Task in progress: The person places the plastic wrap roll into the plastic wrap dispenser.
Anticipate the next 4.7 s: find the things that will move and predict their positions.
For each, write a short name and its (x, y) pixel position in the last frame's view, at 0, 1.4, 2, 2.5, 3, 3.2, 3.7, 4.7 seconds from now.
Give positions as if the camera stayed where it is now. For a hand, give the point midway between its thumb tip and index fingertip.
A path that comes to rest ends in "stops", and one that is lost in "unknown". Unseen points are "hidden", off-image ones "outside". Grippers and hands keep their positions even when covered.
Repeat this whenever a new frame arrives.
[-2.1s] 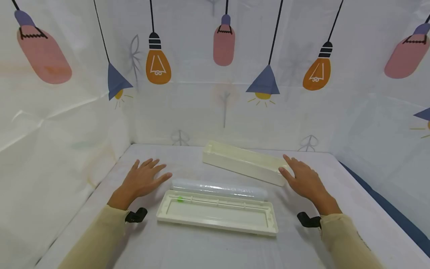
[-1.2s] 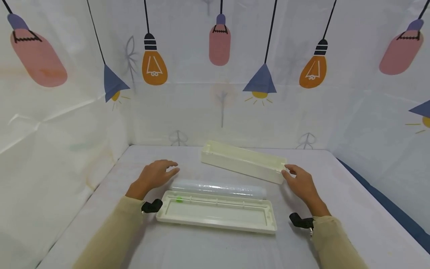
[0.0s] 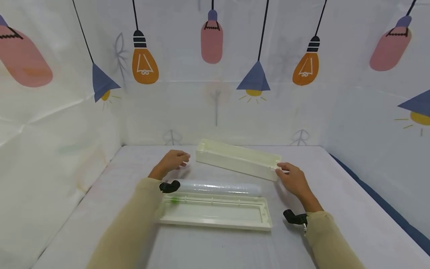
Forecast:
cream plastic dispenser box base: (238, 160) (239, 160) (240, 160) (239, 159) (239, 160) (238, 160) (235, 160) (227, 161)
left hand: (188, 157) (199, 148) (200, 148) (199, 148) (198, 150) (198, 149) (196, 149) (185, 154)
right hand: (280, 167) (282, 165) (284, 166) (284, 164) (284, 164) (284, 163) (281, 163) (273, 161)

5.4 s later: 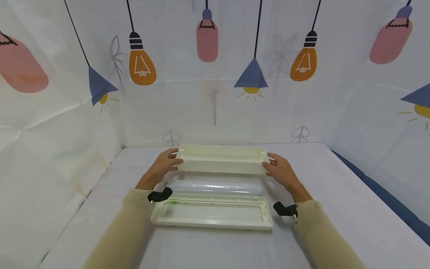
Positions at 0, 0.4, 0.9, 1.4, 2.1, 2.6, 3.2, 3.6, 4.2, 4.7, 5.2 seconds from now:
cream plastic dispenser box base: (222, 160) (218, 161) (215, 164) (212, 167) (212, 170) stops
left hand: (179, 156) (175, 159) (172, 163) (170, 167) (170, 168) (165, 178) (165, 184) (164, 186) (164, 187) stops
right hand: (267, 159) (265, 159) (261, 161) (260, 164) (260, 166) (265, 172) (266, 182) (262, 185) (261, 190) stops

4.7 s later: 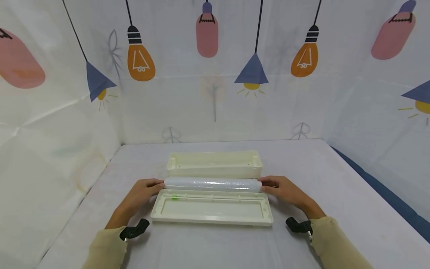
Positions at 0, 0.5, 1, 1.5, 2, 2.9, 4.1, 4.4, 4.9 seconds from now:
roll of clear plastic wrap: (213, 185) (213, 185) (212, 183) (214, 174) (214, 167) (218, 157) (213, 154) stops
left hand: (164, 186) (164, 187) (162, 181) (163, 175) (163, 169) (170, 158) (167, 155) stops
right hand: (261, 187) (260, 186) (262, 182) (265, 176) (265, 164) (266, 152) (257, 151) stops

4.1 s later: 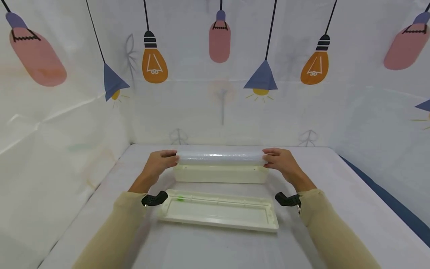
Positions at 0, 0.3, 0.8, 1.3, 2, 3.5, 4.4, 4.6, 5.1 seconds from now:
left hand: (176, 156) (177, 156) (178, 155) (177, 154) (176, 157) (179, 163) (169, 172) (169, 179) (171, 188)
right hand: (265, 155) (266, 155) (264, 156) (265, 157) (263, 158) (264, 157) (270, 167) (271, 172) (273, 190)

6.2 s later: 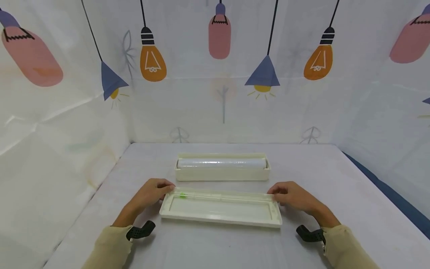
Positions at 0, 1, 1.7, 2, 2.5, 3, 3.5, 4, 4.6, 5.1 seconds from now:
cream dispenser lid with green label: (221, 207) (221, 193) (222, 184) (222, 184) (222, 177) (225, 164) (225, 159) (225, 156) stops
left hand: (173, 190) (168, 175) (165, 173) (167, 172) (168, 167) (170, 161) (171, 156) stops
right hand: (272, 199) (274, 184) (274, 180) (274, 180) (276, 171) (280, 159) (279, 153) (280, 149) (276, 150) (276, 152)

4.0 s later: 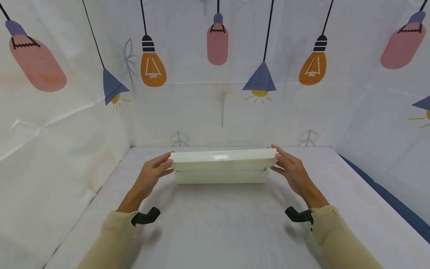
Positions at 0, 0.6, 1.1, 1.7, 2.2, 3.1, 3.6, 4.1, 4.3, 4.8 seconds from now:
left hand: (171, 157) (173, 156) (174, 158) (173, 158) (176, 161) stops
right hand: (277, 150) (274, 152) (273, 154) (270, 155) (267, 161) stops

